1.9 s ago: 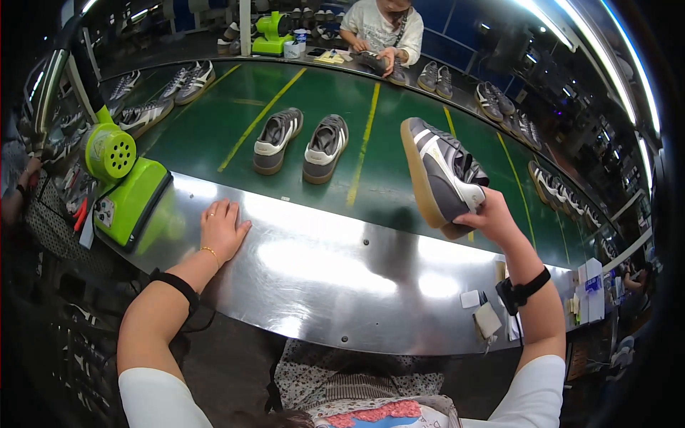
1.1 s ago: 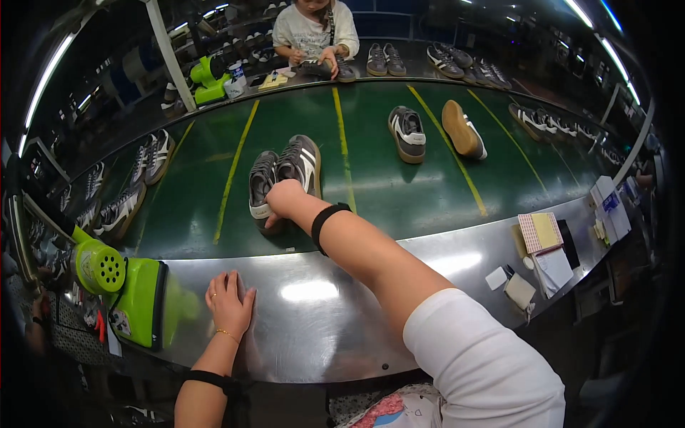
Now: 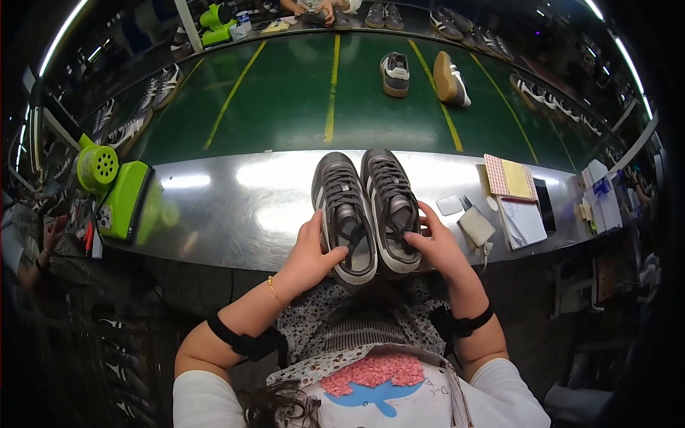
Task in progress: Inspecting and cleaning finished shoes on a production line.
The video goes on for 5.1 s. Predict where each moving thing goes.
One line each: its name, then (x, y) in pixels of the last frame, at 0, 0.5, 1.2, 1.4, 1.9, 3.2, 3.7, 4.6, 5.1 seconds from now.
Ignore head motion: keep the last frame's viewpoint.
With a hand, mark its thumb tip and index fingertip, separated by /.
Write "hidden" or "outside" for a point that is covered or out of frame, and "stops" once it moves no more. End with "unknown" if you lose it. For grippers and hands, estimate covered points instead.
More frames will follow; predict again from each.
grey sneaker with white stripes: (342, 217) (336, 215) (337, 214) (334, 211) (332, 188) (328, 195) (326, 201) (331, 194) (335, 195)
grey sneaker with white stripes: (391, 209) (408, 211) (411, 206) (411, 203) (402, 190) (390, 193) (391, 199) (408, 193) (410, 193)
left hand: (341, 246)/(320, 213) (320, 245)/(330, 228) (327, 250)/(334, 228) (325, 253)/(331, 223) (330, 257)/(305, 200) (326, 239)/(319, 198) (305, 206)/(297, 189) (288, 213)/(326, 207) (290, 214)/(325, 203)
right hand: (408, 236)/(417, 207) (414, 238)/(407, 217) (415, 233)/(396, 222) (420, 232)/(399, 222) (403, 255)/(422, 204) (397, 241)/(408, 202) (416, 208)/(419, 192) (442, 223)/(400, 213) (445, 224)/(401, 208)

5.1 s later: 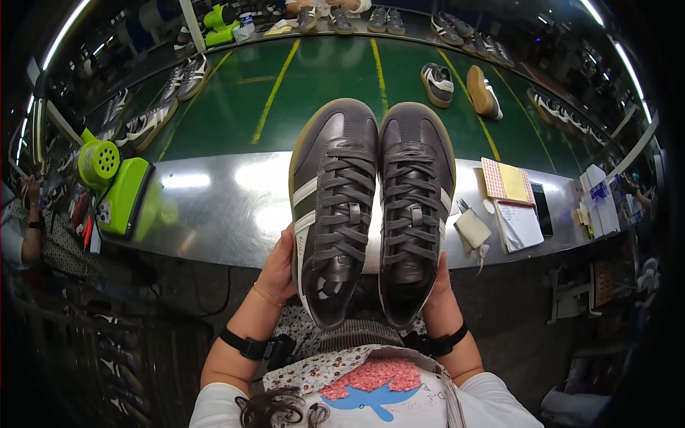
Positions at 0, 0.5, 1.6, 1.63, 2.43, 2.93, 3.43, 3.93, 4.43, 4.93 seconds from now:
grey sneaker with white stripes: (334, 209) (330, 209) (326, 224) (321, 222) (325, 218) (297, 193) (321, 183) (306, 183) (279, 234) (279, 234)
grey sneaker with white stripes: (414, 209) (411, 206) (386, 211) (380, 210) (391, 210) (396, 181) (379, 180) (366, 181) (342, 177) (327, 192)
left hand: (285, 227)/(323, 216) (294, 219)/(304, 200) (306, 212)/(309, 198) (307, 211)/(311, 198) (300, 208)/(306, 197) (280, 193)/(306, 185) (302, 187)/(321, 179) (286, 183)/(306, 177) (348, 229)/(283, 161) (256, 197)/(258, 165)
right hand: (446, 249)/(403, 226) (447, 240)/(436, 212) (414, 218)/(409, 203) (414, 217)/(410, 205) (415, 214)/(410, 201) (418, 184)/(393, 179) (401, 182)/(381, 173) (397, 182)/(372, 172) (378, 199)/(368, 179) (426, 232)/(421, 225)

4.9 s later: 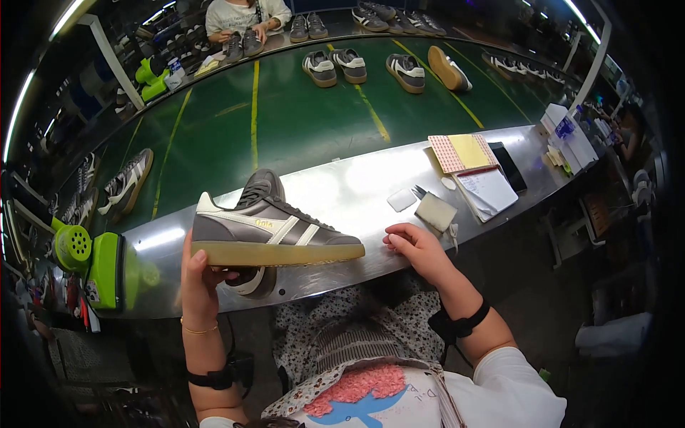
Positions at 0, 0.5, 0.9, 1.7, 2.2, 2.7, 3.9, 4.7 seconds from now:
grey sneaker with white stripes: (273, 232) (274, 238) (264, 232) (265, 233) (264, 236) (248, 242) (213, 246) (212, 244)
small white cleaning pad: (401, 200) (401, 200) (401, 200) (401, 200) (401, 200) (340, 210) (182, 260) (177, 259)
left hand: (202, 259)/(203, 223) (241, 251)/(227, 219) (229, 245)/(219, 212) (230, 244)/(216, 214) (234, 243)/(211, 213) (225, 254)/(200, 224) (232, 273)/(199, 239) (233, 267)/(199, 236)
right hand: (392, 238)/(388, 231) (452, 188)/(447, 173) (414, 194)/(402, 177) (394, 200)/(385, 169) (370, 207)/(378, 188) (343, 213)/(345, 199) (213, 254)/(212, 243) (215, 254)/(214, 244)

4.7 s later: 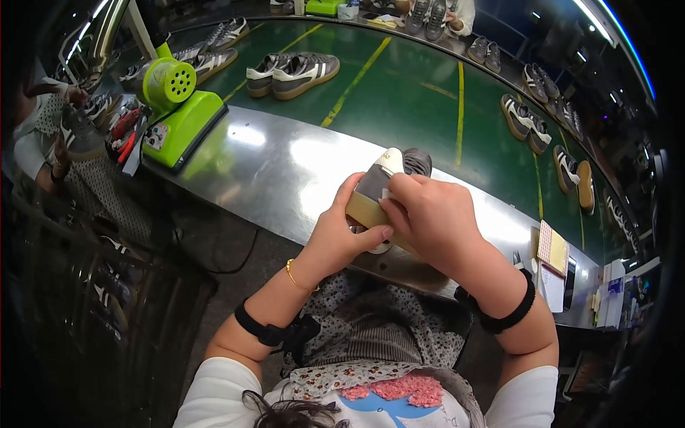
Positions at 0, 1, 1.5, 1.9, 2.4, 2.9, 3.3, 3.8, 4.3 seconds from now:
grey sneaker with white stripes: (413, 169) (413, 169) (413, 169) (413, 169) (413, 169) (384, 182) (384, 183) (423, 190) hidden
grey sneaker with white stripes: (377, 195) (394, 213) (406, 196) (400, 199) (459, 187) (426, 198) (428, 206) (455, 182) (518, 115)
small white cleaning pad: (386, 196) hidden hidden (474, 171) (489, 236) stops
left hand: (389, 233)/(361, 175) (381, 222)/(356, 170) (376, 219)/(348, 176) (371, 207)/(349, 169) (445, 247)/(427, 178) (378, 237)/(372, 201) (389, 242)/(380, 212) (352, 215)/(348, 204) (351, 215)/(346, 212)
right hand: (389, 210)/(399, 202) (359, 186)/(373, 183) (331, 179)/(343, 172) (477, 179)/(480, 164) (503, 204)/(502, 179) (436, 229)/(439, 201) (420, 252)/(419, 210) (454, 240)/(457, 205) unknown

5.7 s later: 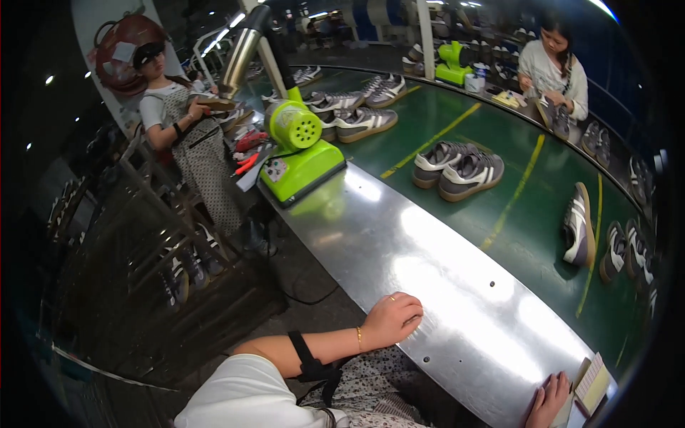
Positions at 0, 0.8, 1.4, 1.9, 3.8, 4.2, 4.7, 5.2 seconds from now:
grey sneaker with white stripes: (579, 225) (579, 225) (585, 216) (562, 173) stops
grey sneaker with white stripes: (439, 164) (456, 158) (459, 159) (461, 156) (428, 314) (437, 297) (422, 301) (419, 295)
grey sneaker with white stripes: (471, 175) (479, 177) (478, 180) (476, 176) (482, 348) (495, 335) (481, 339) (473, 333)
left hand: (419, 319)/(419, 315) (445, 190)/(441, 169) (442, 200)/(438, 181) (442, 194)/(439, 174) (404, 321)/(426, 320) (403, 323)/(429, 278) (402, 285)/(413, 277) (404, 283)/(417, 279)
right hand: (543, 390)/(554, 378) (534, 391)/(543, 374) (573, 252)/(573, 236) (524, 341)/(548, 316) (467, 372)/(471, 351) (472, 388)/(510, 353) (500, 368)/(509, 353) (484, 358)/(498, 342)

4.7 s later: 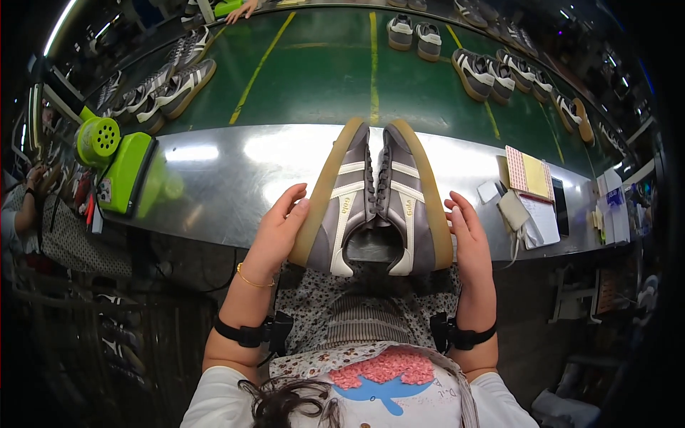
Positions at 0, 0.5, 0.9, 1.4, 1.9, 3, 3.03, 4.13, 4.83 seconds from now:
grey sneaker with white stripes: (336, 199) (331, 197) (322, 177) (334, 171) (325, 187) (305, 170) (306, 169) (282, 172) (281, 130)
grey sneaker with white stripes: (414, 199) (404, 198) (415, 187) (398, 180) (405, 199) (358, 173) (359, 173) (327, 144) (330, 157)
left hand: (305, 201)/(309, 188) (305, 198)/(314, 188) (294, 177)/(326, 171) (309, 174)/(333, 167) (278, 197)/(324, 196) (278, 189)/(280, 167) (279, 189)/(281, 168) (278, 130)/(294, 123) (249, 124)/(246, 124)
right hand: (454, 211)/(450, 195) (432, 212)/(432, 192) (442, 197)/(415, 186) (426, 187)/(399, 174) (433, 230)/(382, 204) (381, 193)/(388, 175) (382, 193)/(390, 174) (281, 216)/(309, 189) (291, 162)/(319, 142)

